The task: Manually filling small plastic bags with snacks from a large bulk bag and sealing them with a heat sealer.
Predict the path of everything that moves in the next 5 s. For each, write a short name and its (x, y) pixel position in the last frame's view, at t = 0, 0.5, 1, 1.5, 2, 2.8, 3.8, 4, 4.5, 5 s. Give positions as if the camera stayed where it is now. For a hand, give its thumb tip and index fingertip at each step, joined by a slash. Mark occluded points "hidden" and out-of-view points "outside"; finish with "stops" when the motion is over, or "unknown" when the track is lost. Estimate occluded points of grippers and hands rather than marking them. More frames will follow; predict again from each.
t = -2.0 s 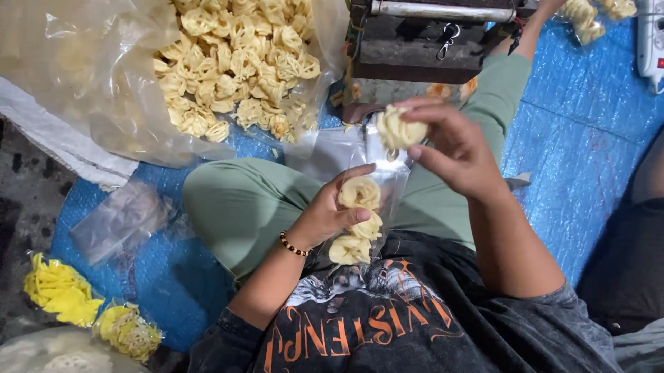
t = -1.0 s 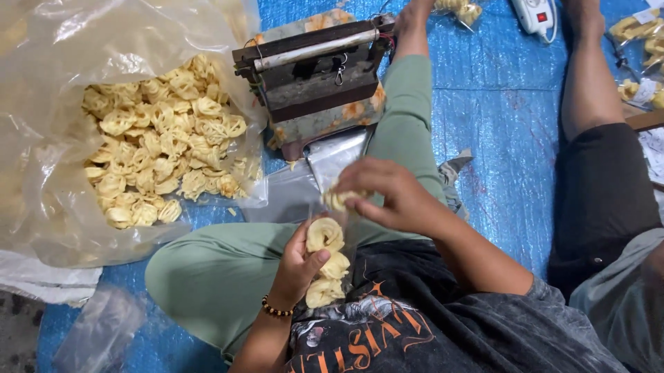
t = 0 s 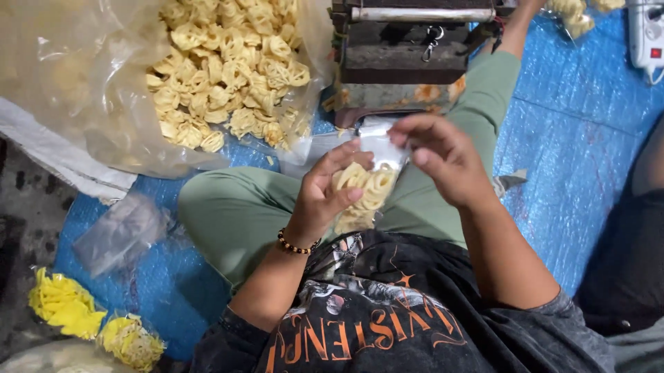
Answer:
small clear plastic bag of crackers: (365, 192) (368, 176) (393, 167) (416, 132) (422, 77) (420, 78) (357, 203) (365, 276) (513, 14) hidden
left hand: (362, 193)/(357, 141) (349, 152)/(350, 135) (355, 132)/(357, 126) (387, 123)/(393, 119) (394, 30)/(396, 32) (394, 32)/(395, 36) (323, 182)/(343, 162) (325, 277)/(332, 260) (318, 165)/(318, 150) (350, 170)/(340, 150)
right hand: (413, 153)/(401, 128) (405, 158)/(401, 156) (433, 140)/(438, 137) (445, 133)/(445, 130) (462, 31)/(461, 34) (464, 36)/(461, 36) (352, 230)/(354, 166) (357, 270)/(341, 215) (574, 83)/(545, 45) (489, 224)/(495, 201)

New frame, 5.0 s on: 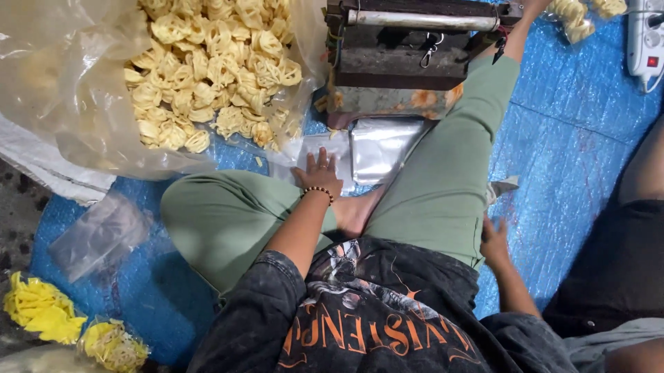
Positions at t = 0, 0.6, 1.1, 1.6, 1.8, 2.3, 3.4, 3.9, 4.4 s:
small clear plastic bag of crackers: hidden hidden (327, 181) (294, 151) (269, 162) (224, 193) (273, 178) (302, 186) (300, 194)
handful of yellow crackers: hidden hidden hidden hidden hidden hidden (277, 150) (313, 172) (309, 188)
left hand: (341, 177)/(332, 155) (351, 182)/(345, 172) (297, 213)/(332, 172) (255, 186)/(251, 174) (237, 185)/(173, 143) (213, 198)/(207, 188) (256, 169)/(262, 139) (296, 190)/(298, 148) (290, 195)/(288, 152)
right hand: (476, 236)/(483, 214) (420, 195)/(418, 184) (339, 151)/(341, 146) (350, 105)/(353, 107) (313, 147)/(309, 144) (272, 88)/(259, 37) (298, 201)/(272, 166) (307, 212)/(303, 140) (307, 220)/(292, 167)

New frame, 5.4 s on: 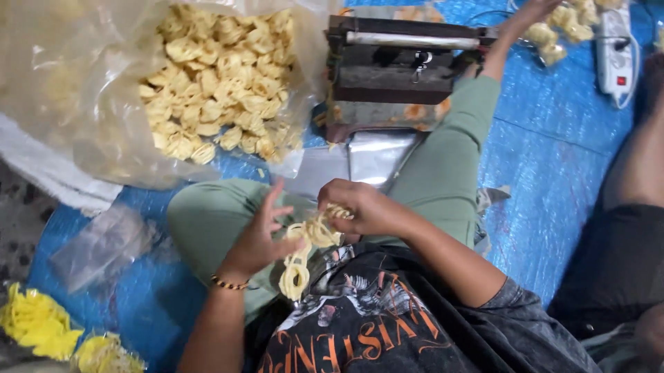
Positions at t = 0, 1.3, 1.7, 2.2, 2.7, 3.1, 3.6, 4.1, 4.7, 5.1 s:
small clear plastic bag of crackers: (305, 254) (336, 255) (326, 265) (323, 266) (290, 271) (280, 295) (247, 284) (211, 281) (220, 290) (217, 289)
handful of yellow crackers: (314, 236) (337, 244) hidden hidden hidden hidden hidden hidden hidden hidden
left hand: (306, 243)/(281, 183) (339, 259)/(343, 213) (335, 245)/(336, 218) (326, 237)/(326, 193) (286, 242)/(271, 212) (270, 283)/(266, 258) (234, 284)/(201, 255) (177, 307)/(174, 302) (174, 318)/(165, 307) (186, 314)/(173, 309)
right hand: (332, 224)/(322, 206) (338, 222)/(340, 207) (332, 245)/(322, 230) (321, 235)/(332, 235) (271, 227)/(266, 235) (265, 247)/(258, 251) (241, 229)/(235, 238) (241, 237)/(235, 238) (243, 236)/(230, 241) (252, 254)/(240, 252)

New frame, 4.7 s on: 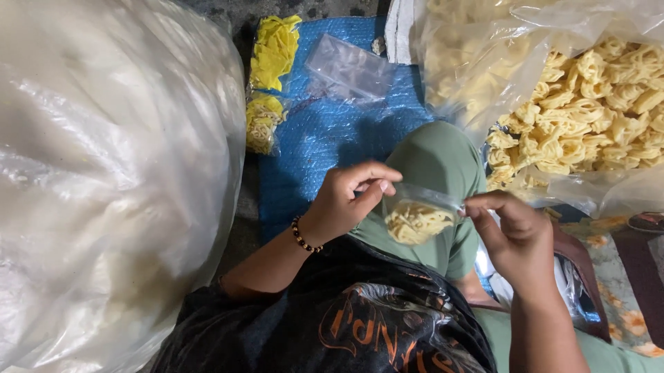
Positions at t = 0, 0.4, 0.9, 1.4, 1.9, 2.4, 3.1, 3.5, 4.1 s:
small clear plastic bag of crackers: (420, 216) (423, 214) (455, 232) (463, 242) (459, 243) (476, 246) (516, 237) (636, 314) (656, 319)
left hand: (384, 188)/(394, 177) (391, 196)/(401, 187) (432, 204)/(435, 199) (442, 210)/(445, 205) (444, 219)/(447, 214) (463, 233)/(469, 224) (483, 222)/(501, 211) (625, 282)/(623, 283) outside
right hand: (473, 214)/(466, 205) (462, 231)/(463, 220) (518, 229)/(517, 226) (528, 233)/(530, 230) (516, 240)/(518, 233) (518, 255)/(526, 245) (532, 276)/(548, 272) outside outside

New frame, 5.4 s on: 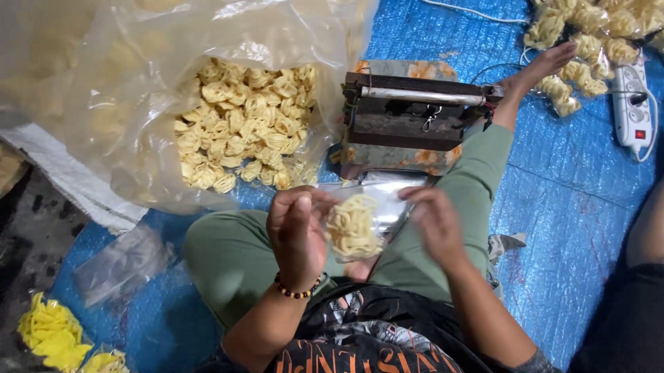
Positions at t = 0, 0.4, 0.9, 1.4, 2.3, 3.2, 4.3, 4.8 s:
small clear plastic bag of crackers: (356, 223) (335, 259) (460, 151) hidden hidden hidden hidden hidden
small clear plastic bag: hidden hidden hidden hidden hidden (306, 245) (266, 263) (271, 269)
handful of yellow crackers: hidden hidden hidden hidden hidden hidden (272, 157) (256, 177)
left hand: (302, 198)/(311, 197) (314, 240)/(321, 229) (289, 239)/(289, 213) (358, 230)/(354, 206) (367, 243)/(370, 219) (275, 267)/(277, 239) (239, 253)/(244, 251) (244, 249)/(252, 247)
right hand: (416, 210)/(408, 203) (346, 276)/(336, 240) (467, 171)/(457, 159) (499, 282)/(510, 267) (473, 231)/(478, 221) (348, 248)/(339, 238) (269, 175)/(268, 140) (271, 207)/(246, 162)

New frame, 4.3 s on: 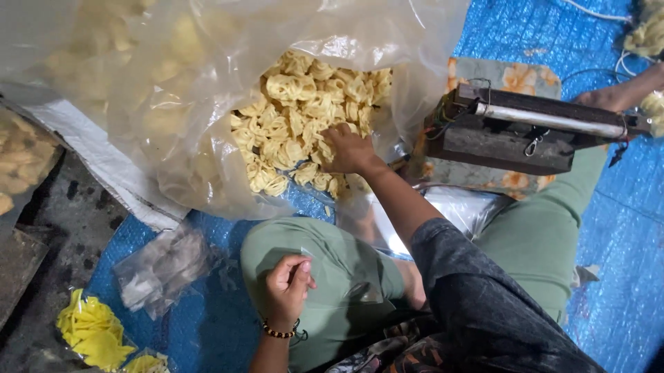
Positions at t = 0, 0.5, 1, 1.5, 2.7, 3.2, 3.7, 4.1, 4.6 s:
small clear plastic bag: (337, 278) (339, 282) (377, 290) (468, 196) (440, 287) (436, 288) (440, 295) (432, 286) (446, 286)
handful of yellow crackers: (328, 151) (337, 185) (404, 290) (525, 219) (515, 316) (504, 313) (474, 298) (474, 286) (480, 283)
left hand: (307, 266)/(311, 262) (309, 259)/(316, 256) (356, 248)/(372, 243) (380, 266)/(381, 248) (419, 281)/(422, 240) (421, 282)/(424, 233) (434, 261)/(456, 262) (418, 267)/(436, 247) (438, 266)/(455, 230)
right hand: (325, 171)/(324, 131) (354, 221)/(324, 165) (431, 329)/(382, 271) (490, 249)/(548, 181) (534, 366)/(497, 281) (527, 358)/(483, 280) (485, 340)/(458, 266) (467, 310)/(468, 262) (487, 313)/(473, 268)

